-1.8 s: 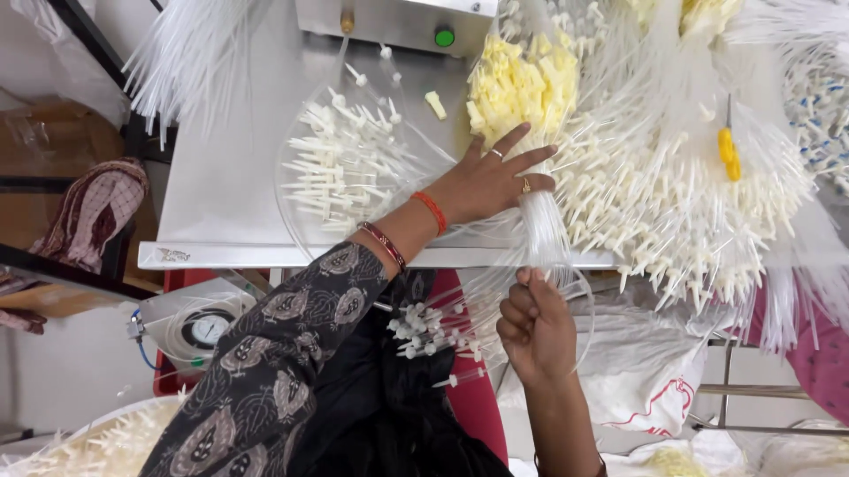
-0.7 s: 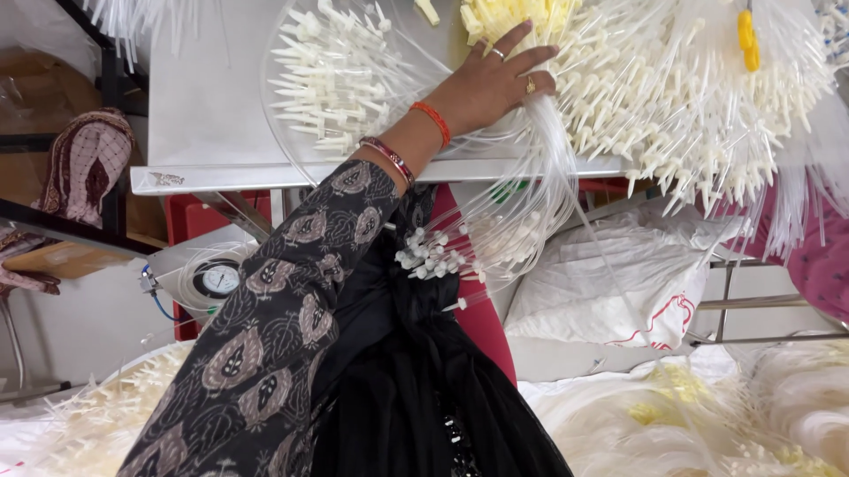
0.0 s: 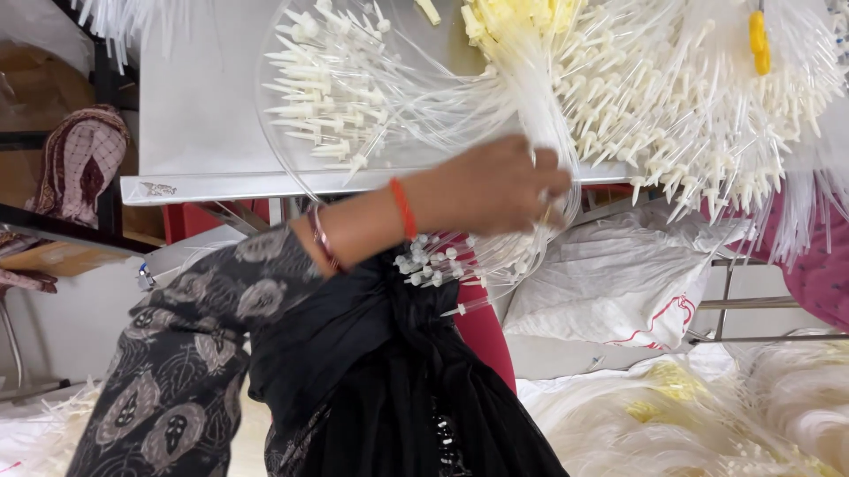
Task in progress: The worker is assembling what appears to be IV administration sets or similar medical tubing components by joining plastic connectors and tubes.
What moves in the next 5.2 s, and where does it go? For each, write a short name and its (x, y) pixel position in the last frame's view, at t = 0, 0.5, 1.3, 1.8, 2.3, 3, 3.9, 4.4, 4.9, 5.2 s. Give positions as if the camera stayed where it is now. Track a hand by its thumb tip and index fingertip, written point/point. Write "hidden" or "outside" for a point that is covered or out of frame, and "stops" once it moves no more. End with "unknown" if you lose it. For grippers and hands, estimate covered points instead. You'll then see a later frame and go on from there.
clear air hose: (257, 93) (257, 93) (257, 93) (257, 93) (257, 93) (257, 93) (257, 93) (247, 68) (235, 75) (230, 75)
clear IV tubing set: hidden (564, 217) (593, 321) hidden hidden (527, 318) hidden hidden hidden hidden
left hand: (535, 209)/(562, 217) (496, 232)/(510, 232) (528, 127)/(559, 122) (530, 109)/(553, 108) (524, 197)/(577, 196) (546, 300)/(546, 278) unknown
right hand: (791, 414)/(768, 422) (533, 174)/(508, 168) (583, 320)/(565, 331) unknown

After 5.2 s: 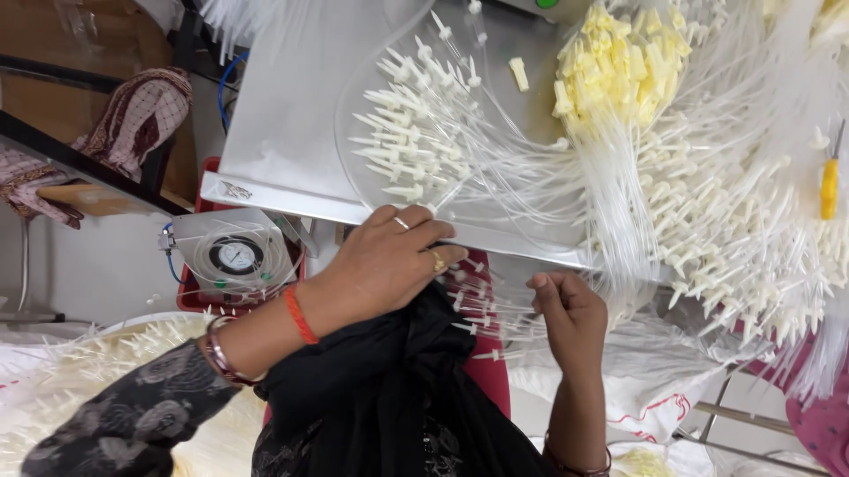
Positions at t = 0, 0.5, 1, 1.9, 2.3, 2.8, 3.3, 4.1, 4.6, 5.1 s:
clear air hose: (338, 106) (308, 54) (301, 51) (329, 112) (336, 116) (332, 110) (329, 104) (361, 106) (371, 104) (320, 79)
IV tube with white spike: hidden hidden hidden (495, 242) (484, 261) (443, 259) (459, 253) (462, 285) (456, 292) (411, 300)
left hand: (435, 267)/(458, 253) (452, 172)/(479, 158) (451, 162)/(458, 139) (432, 251)/(446, 225) (443, 256)/(451, 237) (426, 262)/(426, 250) (447, 258)/(443, 245) (447, 289)/(442, 280) (447, 300)/(443, 290) (450, 202)/(476, 183)
right hand: (538, 278)/(537, 280) (554, 210)/(558, 189) (558, 208)/(566, 180) (511, 274)/(510, 249) (514, 280)/(518, 257) (507, 301)/(507, 288) (548, 270)/(538, 255) (563, 291)/(544, 280) (487, 189)/(503, 166) (527, 178)/(536, 153)

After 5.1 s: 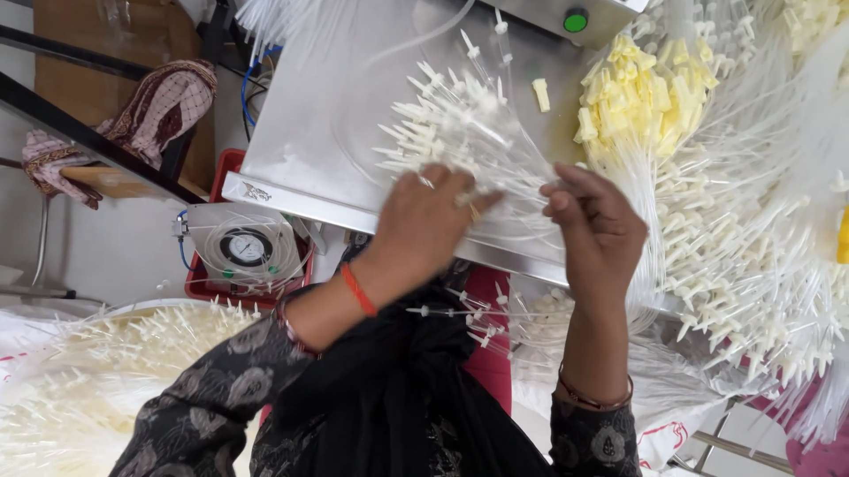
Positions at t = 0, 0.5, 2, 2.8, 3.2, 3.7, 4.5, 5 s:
clear air hose: (348, 82) (321, 86) (358, 123) (350, 106) (345, 108) (372, 132) (346, 128) (368, 140)
IV tube with white spike: hidden hidden (492, 272) (457, 267) (456, 270) (447, 297) (442, 295) hidden
left hand: (468, 213)/(496, 197) (417, 199)/(438, 180) (448, 271)/(455, 254) (447, 268)/(442, 259) (448, 274)/(443, 262) (438, 299)/(434, 293) (428, 268)/(427, 249) (447, 296)/(452, 282)
right hand: (548, 196)/(558, 172) (496, 189)/(500, 182) (497, 284)/(506, 263) (537, 290)/(529, 272) (535, 296)/(530, 272) (480, 236)/(489, 213) (500, 309)/(506, 280) (500, 297)/(498, 280)

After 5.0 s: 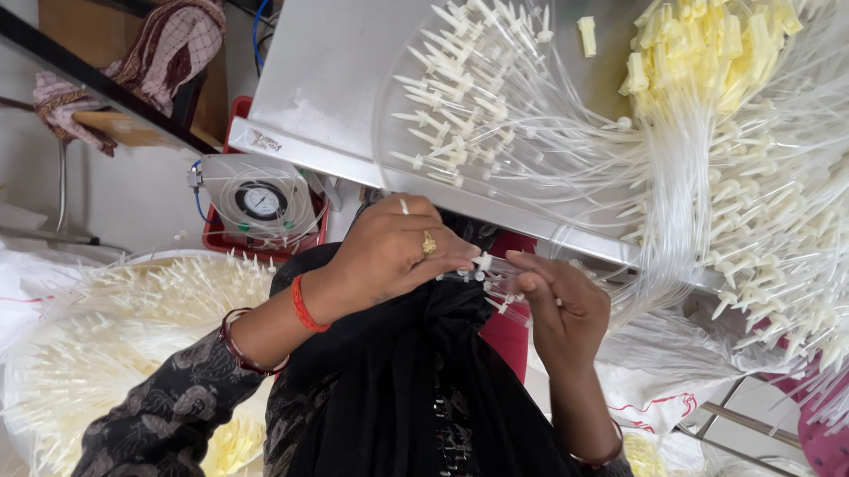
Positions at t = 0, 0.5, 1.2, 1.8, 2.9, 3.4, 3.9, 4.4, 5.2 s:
clear air hose: (382, 86) (345, 58) (364, 48) (378, 83) (352, 52) (354, 50) (374, 45) (393, 75) (366, 64)
IV tube with white spike: (486, 262) (473, 245) (478, 241) (468, 281) hidden hidden hidden hidden hidden
IV tube with white spike: hidden hidden hidden hidden (472, 247) (484, 249) (487, 243) (474, 286) hidden
IV tube with white spike: hidden hidden hidden hidden hidden hidden hidden (512, 168) (500, 239)
left hand: (466, 269)/(472, 254) (459, 243)/(457, 230) (462, 245)/(463, 234) (444, 288)/(441, 272) (462, 247)/(461, 238) (474, 254)/(471, 241) (474, 249)/(475, 236) (465, 287)/(453, 274) (479, 241)/(480, 228)
right hand: (524, 271)/(522, 252) (554, 276)/(549, 263) (577, 271)/(571, 253) (488, 182)/(479, 162) (556, 277)/(560, 283) (565, 280)/(562, 259) (586, 263)/(577, 253) (512, 191)/(536, 168) (508, 240)/(509, 224)

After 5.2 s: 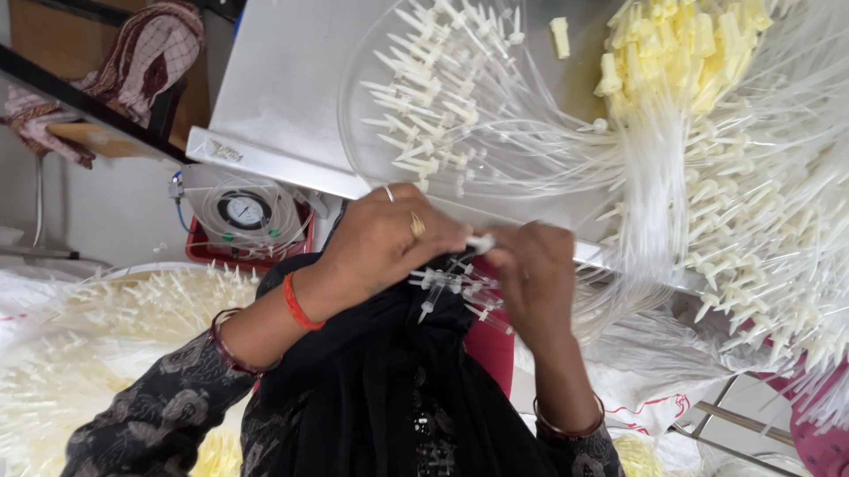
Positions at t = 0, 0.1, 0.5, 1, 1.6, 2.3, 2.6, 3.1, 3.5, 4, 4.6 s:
clear air hose: (346, 73) (348, 72) (348, 63) (339, 62) (371, 90) (327, 85) (333, 85) (321, 65) (324, 60) (338, 74) (323, 86)
IV tube with white spike: (483, 244) (478, 253) (476, 241) (474, 245) (461, 263) hidden hidden hidden hidden hidden hidden
IV tube with white spike: hidden hidden hidden hidden hidden (474, 236) (470, 247) (463, 243) (466, 249) (453, 257) hidden
left hand: (461, 247)/(462, 233) (465, 255)/(466, 245) (465, 242)/(464, 232) (464, 251)/(464, 237) (447, 265)/(439, 261) (437, 240)/(435, 220) (452, 253)/(455, 236) (447, 247)/(446, 239) (453, 255)/(454, 243) (439, 258)/(440, 252) (436, 260)/(427, 240)
right hand: (491, 245)/(493, 229) (483, 252)/(486, 238) (538, 260)/(543, 270) (540, 262)/(531, 249) (532, 203)/(535, 195) (481, 243)/(485, 220) (485, 248)/(486, 238) (532, 261)/(536, 248) (538, 266)/(529, 247) (552, 232)/(560, 218) (449, 197)/(467, 189)

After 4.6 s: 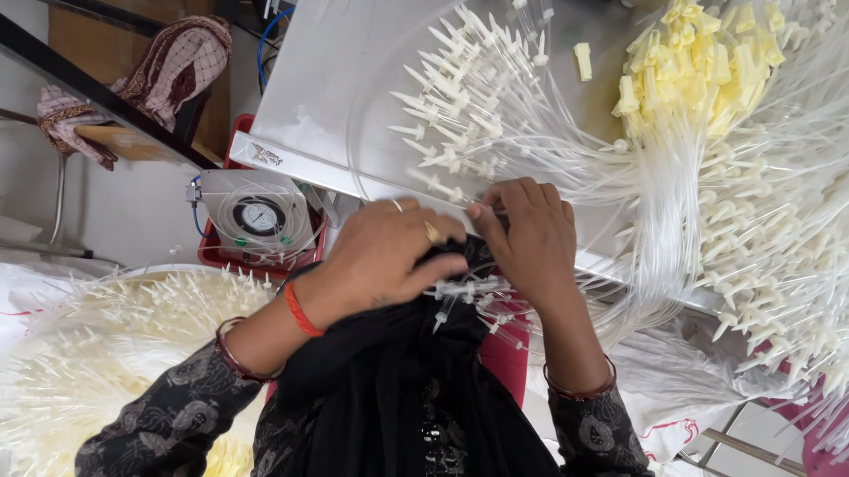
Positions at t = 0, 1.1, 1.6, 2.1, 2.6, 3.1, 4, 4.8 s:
clear air hose: (357, 93) (364, 74) (366, 78) (393, 101) (357, 92) (357, 93) (360, 86) (368, 106)
IV tube with white spike: (456, 195) (489, 255) (492, 258) (475, 267) hidden hidden hidden hidden
IV tube with white spike: hidden hidden hidden hidden (490, 249) (475, 255) (483, 267) (468, 279)
left hand: (458, 268)/(450, 247) (474, 259)/(474, 250) (482, 261)/(480, 249) (463, 273)/(457, 266) (446, 248)/(443, 226) (461, 263)/(461, 254) (468, 265)/(467, 255) (455, 287)/(441, 278)
right hand: (472, 206)/(489, 199) (544, 278)/(546, 265) (550, 278)/(539, 258) (509, 222)/(516, 213) (493, 259)/(500, 231) (523, 278)/(532, 270) (554, 285)/(546, 266) (483, 213)/(488, 206)

